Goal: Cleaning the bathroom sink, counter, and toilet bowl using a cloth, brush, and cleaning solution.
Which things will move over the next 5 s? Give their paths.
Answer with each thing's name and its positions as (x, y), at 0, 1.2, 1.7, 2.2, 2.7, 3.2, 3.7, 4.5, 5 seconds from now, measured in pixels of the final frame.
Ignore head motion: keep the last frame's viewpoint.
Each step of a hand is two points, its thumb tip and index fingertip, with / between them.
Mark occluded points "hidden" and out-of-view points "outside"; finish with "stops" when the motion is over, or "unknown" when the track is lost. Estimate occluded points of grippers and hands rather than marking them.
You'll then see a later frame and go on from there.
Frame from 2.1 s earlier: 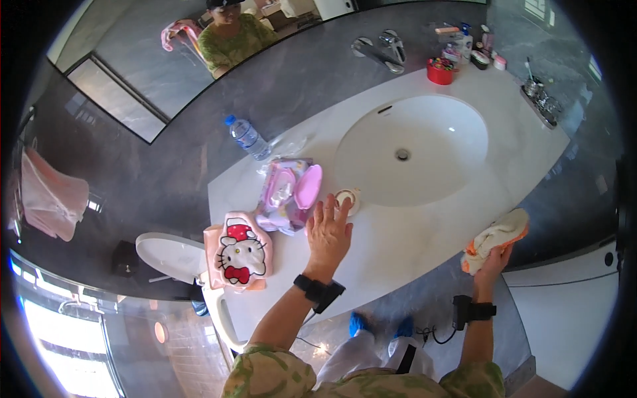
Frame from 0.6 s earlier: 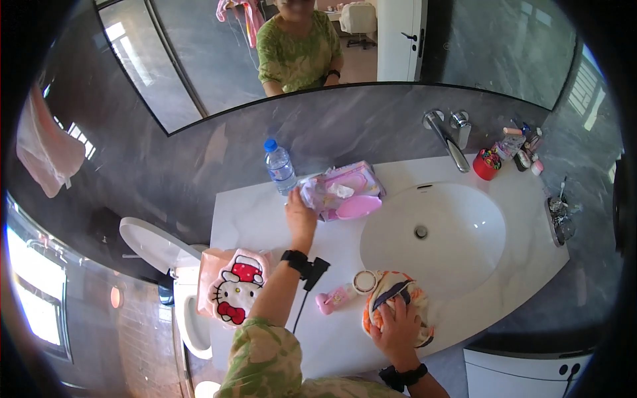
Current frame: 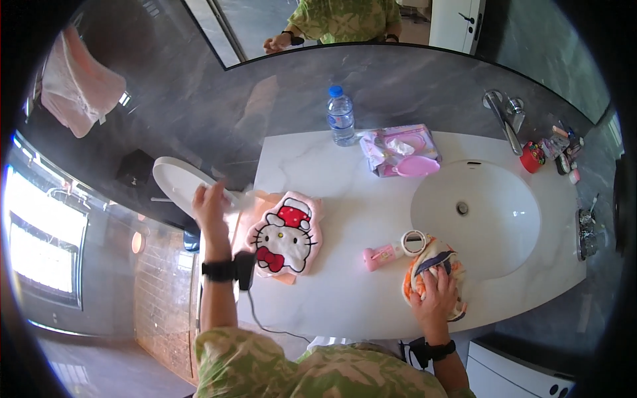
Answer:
orange and white cleaning cloth: (433, 274) (325, 280) (416, 286) (554, 255) (520, 213) (446, 197) (480, 244) (426, 293) (531, 253)
pink and white lint remover: (394, 251) (394, 251) (394, 251) (378, 197) (350, 205) stops
clear plastic wrapper: (237, 202) (241, 285) hidden hidden hidden (327, 311) (328, 315) hidden hidden
left hand: (219, 185)/(222, 190) (243, 252)/(241, 245) (353, 218)/(353, 197) (359, 210)/(351, 204) (349, 278)/(343, 261) (357, 318)/(350, 306) (364, 313)/(357, 301) (344, 314)/(340, 307) outside
right hand: (417, 292)/(427, 273) (303, 314)/(303, 302) (408, 314)/(416, 301) (547, 268)/(555, 265) (518, 197)/(519, 194) (426, 192)/(429, 192) (508, 258)/(497, 252) (435, 305)/(423, 295) (520, 277)/(525, 265)

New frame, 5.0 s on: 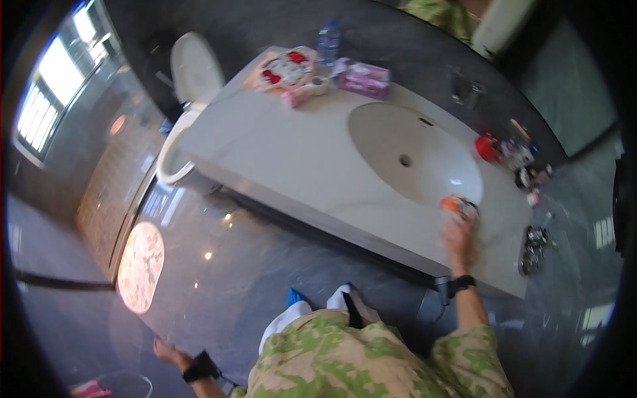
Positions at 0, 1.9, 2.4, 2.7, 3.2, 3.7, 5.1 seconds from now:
orange and white cleaning cloth: (459, 211) (273, 148) (202, 138) (170, 140) (162, 173) (244, 112) (214, 102)
clear plastic wrapper: hidden (190, 359) (175, 349) (140, 332) (136, 328) (112, 223) (158, 91)
left hand: (157, 339)/(155, 333) (185, 363)/(182, 360) (169, 352)/(167, 352) (133, 334)/(132, 334) (124, 327)/(127, 327) (108, 218)/(111, 219) (158, 81)/(159, 81)
right hand: (442, 233)/(450, 222) (260, 174)/(262, 144) (209, 152)/(207, 133) (167, 153)/(161, 139) (168, 174)/(170, 156) (243, 133)/(258, 111) (147, 170)/(156, 170)

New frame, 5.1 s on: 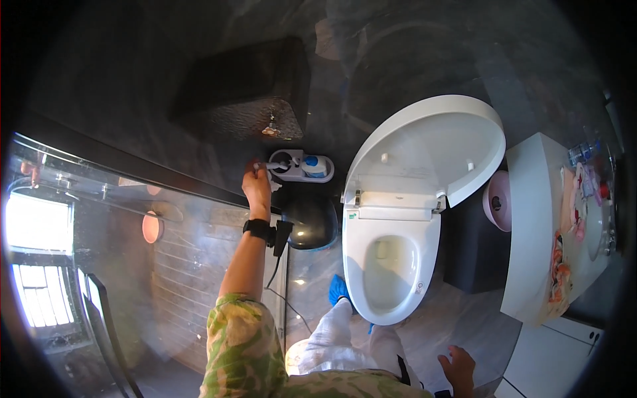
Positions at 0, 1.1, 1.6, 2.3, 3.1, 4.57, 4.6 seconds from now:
white toilet brush: (273, 164) (361, 309) (446, 289) (460, 311) (408, 319) (395, 308) (395, 309)
white toilet seat: (389, 273) (389, 273) (389, 273) (392, 277) (426, 187) (426, 195) (426, 195)
blue bottle cap: (310, 161) (310, 161) (310, 161) (310, 161) (310, 161) (290, 162) (290, 166)
left hand: (262, 164)/(258, 160) (320, 362)/(315, 349) (410, 334)/(413, 328) (385, 336)/(390, 324) (431, 209)/(438, 180) (310, 177)/(293, 169) (310, 182)/(296, 171)
right hand: (441, 358)/(451, 350) (318, 337)/(313, 343) (435, 346)/(436, 343) (449, 357)/(450, 352) (421, 356)/(426, 346) (400, 347)/(404, 341) (400, 348)/(406, 341)

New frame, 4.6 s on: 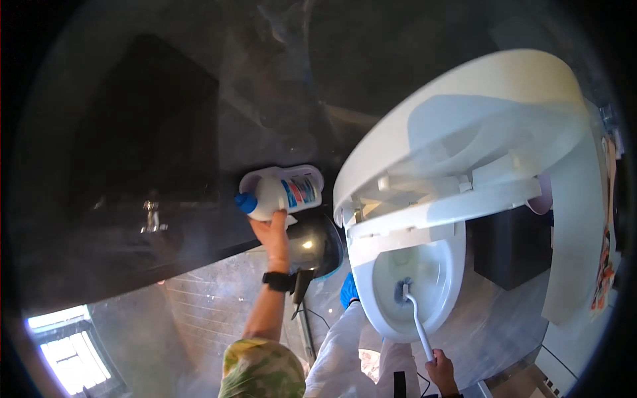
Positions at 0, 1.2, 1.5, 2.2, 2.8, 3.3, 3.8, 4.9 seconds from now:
white toilet brush: (418, 322) (437, 320) (438, 319) (435, 316) (432, 317) (435, 311) (434, 312) (423, 314)
white toilet cleaner bottle: (279, 195) (403, 340) (396, 346) (400, 349) (402, 353) (389, 351) (394, 334) (386, 349)
blue bottle cap: (245, 202) (409, 299) (401, 306) (405, 314) (410, 318) (393, 317) (408, 314) (405, 361)
left hand: (281, 210)/(262, 198) (399, 339)/(386, 331) (392, 344)/(378, 337) (398, 348)/(390, 341) (399, 355)/(395, 346) (387, 353)/(377, 347) (388, 347)/(376, 337) (373, 348)/(367, 340)
right hand: (428, 363)/(434, 353) (436, 351)/(433, 349) (438, 352)/(436, 350) (436, 346)/(434, 345) (435, 345)/(433, 344) (437, 341)/(436, 341) (436, 343)/(435, 341) (402, 367)/(410, 351)

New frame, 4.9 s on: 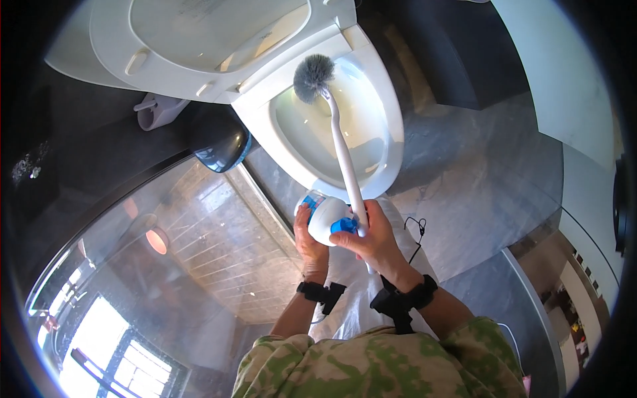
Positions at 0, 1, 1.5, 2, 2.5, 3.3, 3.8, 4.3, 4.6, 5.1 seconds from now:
white toilet brush: (340, 149) (334, 148) (347, 147) (363, 156) (355, 159) (341, 145) (348, 147) (357, 141) (340, 157) (348, 155)
white toilet cleaner bottle: (323, 216) (348, 207) (332, 234) (321, 233) (321, 236) (318, 236) (315, 232) stops
blue bottle cap: (343, 227) (325, 240) (346, 233) (354, 231) (351, 232) (353, 223) (350, 225) (350, 225) (356, 227) (359, 224)
left hand: (323, 221)/(308, 211) (345, 216)/(339, 196) (338, 246)/(339, 221) (316, 242)/(316, 221) (314, 246)/(312, 226) (310, 252)/(310, 229) (306, 245)/(306, 223) (308, 242)/(307, 220) (303, 239)/(305, 219) (299, 240)/(301, 219)
right hand: (332, 236)/(351, 211) (311, 252)/(341, 230) (339, 243)/(357, 226) (350, 234)/(365, 220) (348, 227)/(364, 219) (349, 231)/(358, 211) (347, 220)/(356, 214) (348, 214)/(355, 209) (351, 226)/(357, 217) (355, 225)/(361, 214)

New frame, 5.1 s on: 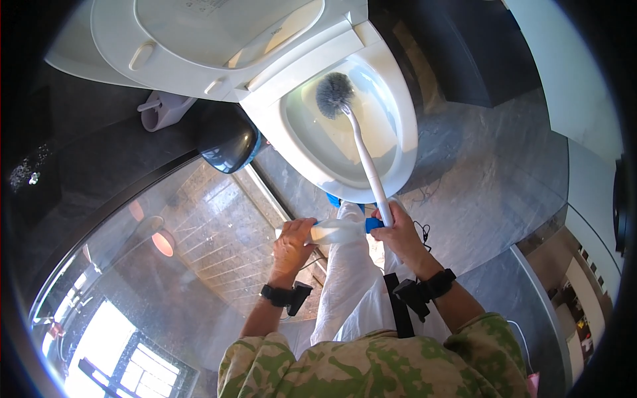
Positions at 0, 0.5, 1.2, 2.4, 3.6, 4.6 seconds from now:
white toilet brush: (362, 154) (381, 141) (385, 143) (397, 133) (380, 143) (382, 148)
white toilet cleaner bottle: (326, 233) (332, 211) (359, 214) (336, 202) (336, 217) (331, 198)
blue bottle cap: (374, 225) (394, 213) (399, 212) (396, 199) (371, 212) (383, 211)
left hand: (312, 241)/(314, 221) (336, 231)/(321, 220) (369, 222)/(352, 215) (339, 221)/(330, 201) (327, 231)/(325, 205) (326, 203)/(329, 185)
right hand: (371, 226)/(376, 215) (393, 220)/(399, 205) (397, 216)/(403, 203) (397, 202)/(400, 190) (387, 200)/(387, 202) (383, 201)/(390, 198)

